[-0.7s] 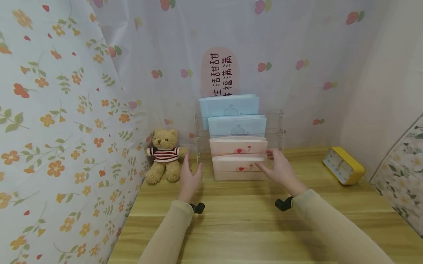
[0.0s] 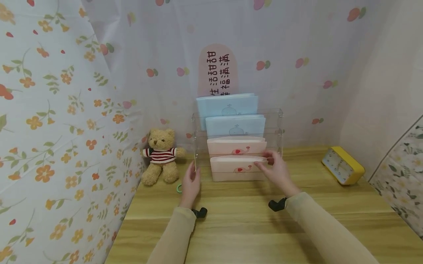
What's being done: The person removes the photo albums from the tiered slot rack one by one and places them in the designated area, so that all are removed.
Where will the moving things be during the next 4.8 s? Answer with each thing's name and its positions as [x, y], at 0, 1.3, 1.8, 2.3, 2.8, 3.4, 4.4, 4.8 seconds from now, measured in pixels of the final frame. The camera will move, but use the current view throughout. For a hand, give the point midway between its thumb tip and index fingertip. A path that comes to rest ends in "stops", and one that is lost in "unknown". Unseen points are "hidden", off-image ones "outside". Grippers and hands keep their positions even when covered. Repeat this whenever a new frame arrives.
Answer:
pink elephant photo album: [237, 169] [236, 164] [236, 166] [240, 191] [243, 200] [243, 213] [243, 229] [243, 229]
right hand: [261, 159] [255, 157] [257, 157] [257, 177] [257, 183] [256, 195] [252, 209] [252, 210]

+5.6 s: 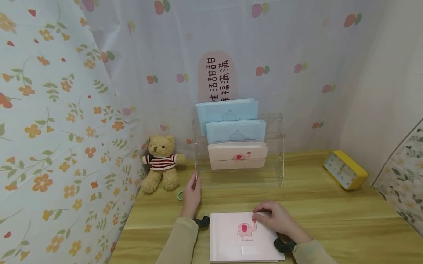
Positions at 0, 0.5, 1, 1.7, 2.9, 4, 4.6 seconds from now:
pink elephant photo album: [238, 156] [238, 156] [238, 156] [237, 157] [236, 158] [241, 193] [241, 195]
right hand: [255, 216] [261, 193] [264, 144] [250, 147] [256, 146] [253, 178] [254, 181]

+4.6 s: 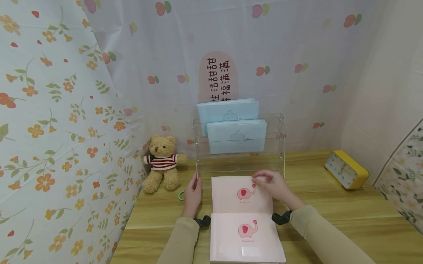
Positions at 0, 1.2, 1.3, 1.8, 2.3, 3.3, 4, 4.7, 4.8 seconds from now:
pink elephant photo album: [242, 195] [243, 206] stops
right hand: [255, 181] [256, 192] [255, 192] [256, 194] [257, 194] [263, 148] [265, 121] [250, 121] [249, 121]

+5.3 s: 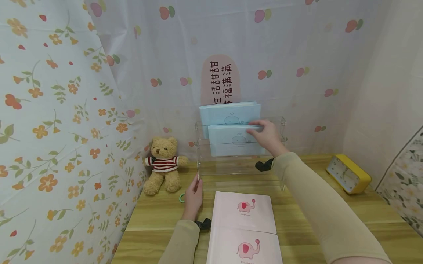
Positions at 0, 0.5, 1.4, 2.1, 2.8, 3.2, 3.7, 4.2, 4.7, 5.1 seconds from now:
blue whale photo album: [238, 140] [237, 137] [259, 140] [296, 157] [319, 163] [311, 168] [307, 170] [303, 170] [298, 172] [297, 174]
right hand: [250, 127] [251, 124] [285, 133] [326, 163] [348, 174] [336, 171] [330, 167] [326, 165] [325, 170] [324, 176]

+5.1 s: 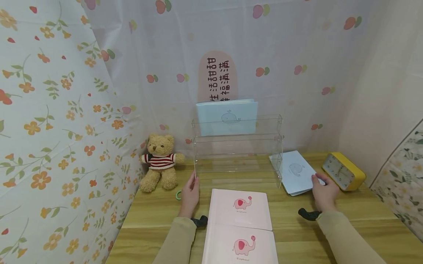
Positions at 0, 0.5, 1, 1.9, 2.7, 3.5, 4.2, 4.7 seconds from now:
blue whale photo album: [294, 172] [293, 173] [293, 173] [293, 173] [288, 183] stops
right hand: [321, 174] [317, 179] [313, 182] [314, 175] [276, 117] [256, 101] [245, 102] [245, 104]

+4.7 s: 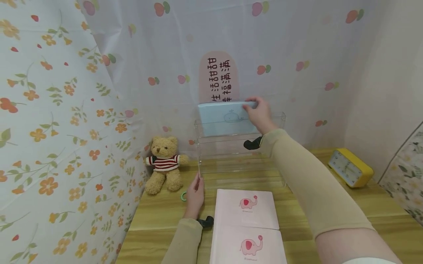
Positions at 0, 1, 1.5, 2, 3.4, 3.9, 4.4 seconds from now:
blue whale photo album: [229, 119] [246, 122] [261, 153] [276, 181] [312, 203] [315, 209] [320, 221]
right hand: [247, 103] [272, 107] [286, 140] [298, 167] [329, 186] [331, 191] [329, 198]

